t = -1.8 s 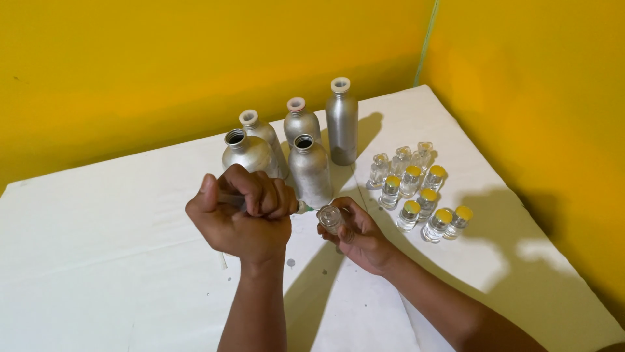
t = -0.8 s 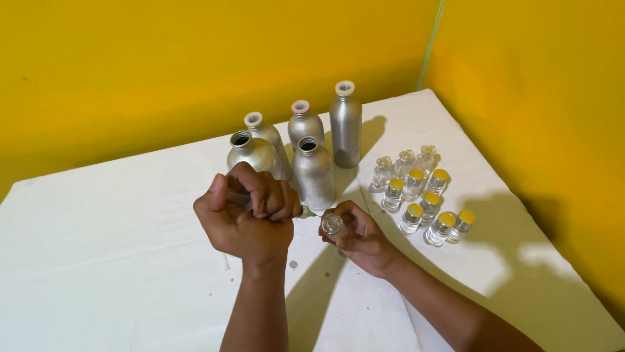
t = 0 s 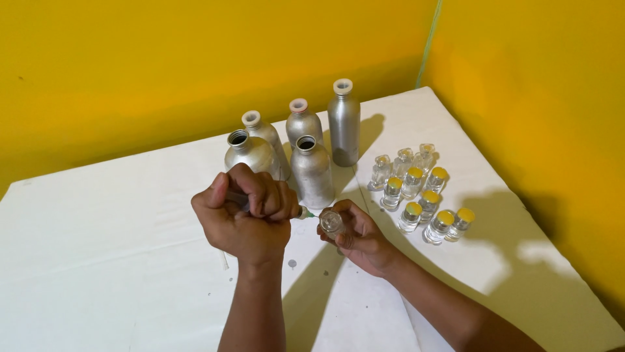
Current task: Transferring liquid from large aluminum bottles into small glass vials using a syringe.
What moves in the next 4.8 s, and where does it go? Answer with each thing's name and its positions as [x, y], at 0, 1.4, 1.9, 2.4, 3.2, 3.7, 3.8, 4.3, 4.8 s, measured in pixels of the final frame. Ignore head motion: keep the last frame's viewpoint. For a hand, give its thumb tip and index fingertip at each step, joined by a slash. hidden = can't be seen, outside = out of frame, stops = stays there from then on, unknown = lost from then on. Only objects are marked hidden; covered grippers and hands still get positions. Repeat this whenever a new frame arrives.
right hand: [338, 237]/[336, 212] [338, 234]/[336, 211] [348, 213]/[332, 210] [341, 224]/[334, 204] [344, 221]/[332, 202] [345, 221]/[333, 202] [344, 222]/[333, 202] [355, 210]/[332, 210] [352, 212]/[331, 207]

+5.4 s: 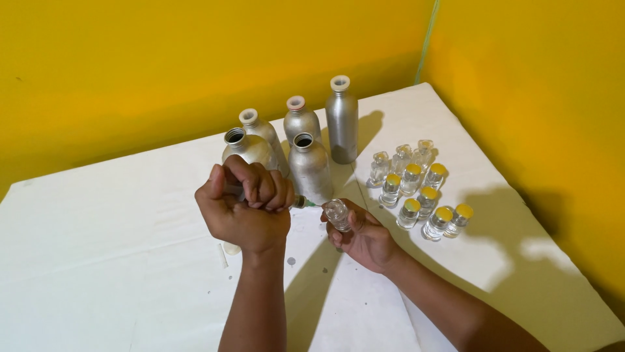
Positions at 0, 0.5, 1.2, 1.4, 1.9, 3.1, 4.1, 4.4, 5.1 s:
plastic syringe with green needle hub: [265, 197] [266, 196] [266, 196] [265, 196] [191, 167] [223, 130] [225, 122] stops
left hand: [213, 169]/[241, 199] [219, 170]/[242, 201] [217, 170]/[242, 195] [219, 171]/[242, 195] [157, 177]/[164, 159] [206, 120]/[223, 107] [206, 107]/[221, 95] [205, 105]/[218, 91] [204, 104]/[216, 88]
right hand: [351, 210]/[329, 203] [350, 213]/[328, 203] [344, 223]/[331, 203] [343, 226]/[332, 202] [338, 238]/[337, 204] [335, 230]/[337, 204] stops

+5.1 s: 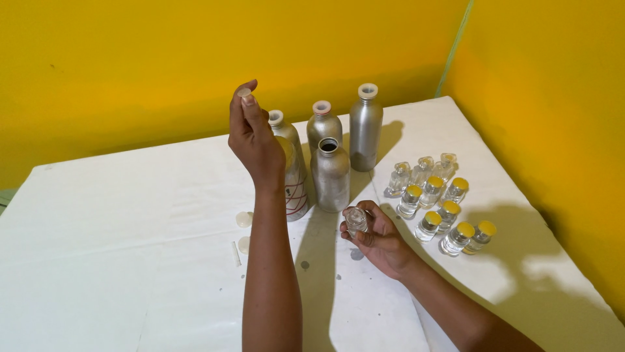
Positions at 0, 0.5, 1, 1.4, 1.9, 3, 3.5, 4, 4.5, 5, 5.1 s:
plastic syringe with green needle hub: [259, 115] [258, 115] [257, 114] [258, 114] [237, 121] [281, 190] [289, 189] [290, 187] [297, 188] stops
small uncapped glass vial: [355, 220] [356, 220] [355, 219] [356, 219] [355, 219] [366, 211] [364, 212] [367, 216] [359, 218] stops
left hand: [243, 97]/[255, 82] [245, 96]/[251, 79] [244, 96]/[248, 78] [246, 95]/[249, 75] [218, 110]/[230, 102] [206, 186]/[272, 202] [229, 171]/[279, 199] [234, 165]/[282, 198] [249, 160]/[287, 195] stops
right hand: [357, 232]/[360, 208] [357, 233]/[360, 208] [356, 231]/[359, 207] [357, 232]/[359, 207] [356, 231]/[358, 207] [366, 224]/[368, 196] [365, 225]/[367, 198] [384, 204]/[358, 208] [357, 234]/[355, 206] stops

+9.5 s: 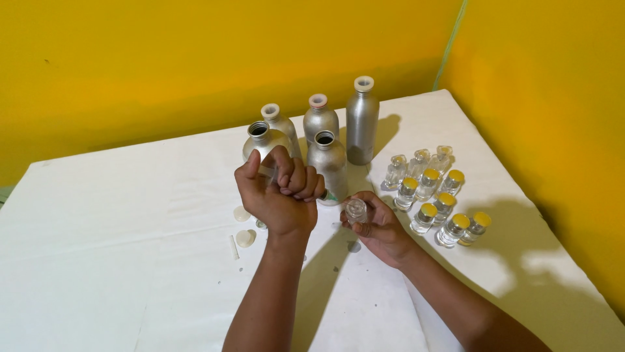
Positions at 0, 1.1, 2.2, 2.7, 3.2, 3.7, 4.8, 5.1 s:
plastic syringe with green needle hub: [290, 181] [252, 154] [249, 120] [245, 121] [257, 112] stops
left hand: [249, 152]/[274, 184] [226, 157]/[245, 134] [234, 106]/[248, 100] [230, 110]/[239, 99] [241, 92]/[259, 92] [244, 91]/[255, 81] [247, 88]/[248, 68] [245, 86]/[244, 64]

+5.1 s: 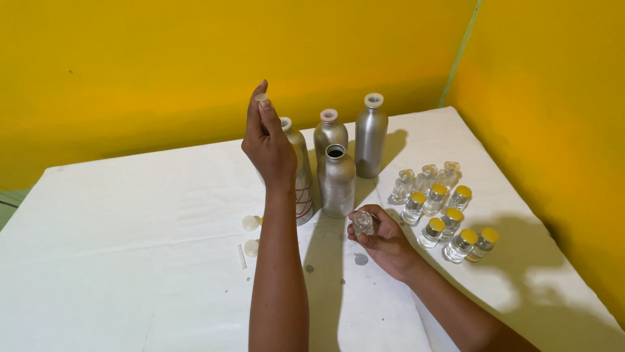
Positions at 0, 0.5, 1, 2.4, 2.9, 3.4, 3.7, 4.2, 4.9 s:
plastic syringe with green needle hub: [272, 122] [274, 122] [261, 127] [301, 194] stops
left hand: [263, 102]/[262, 81] [264, 102]/[262, 81] [241, 112]/[261, 108] [242, 179]/[293, 203] [257, 169]/[296, 199] [255, 167]/[294, 198] [263, 169]/[293, 199] stops

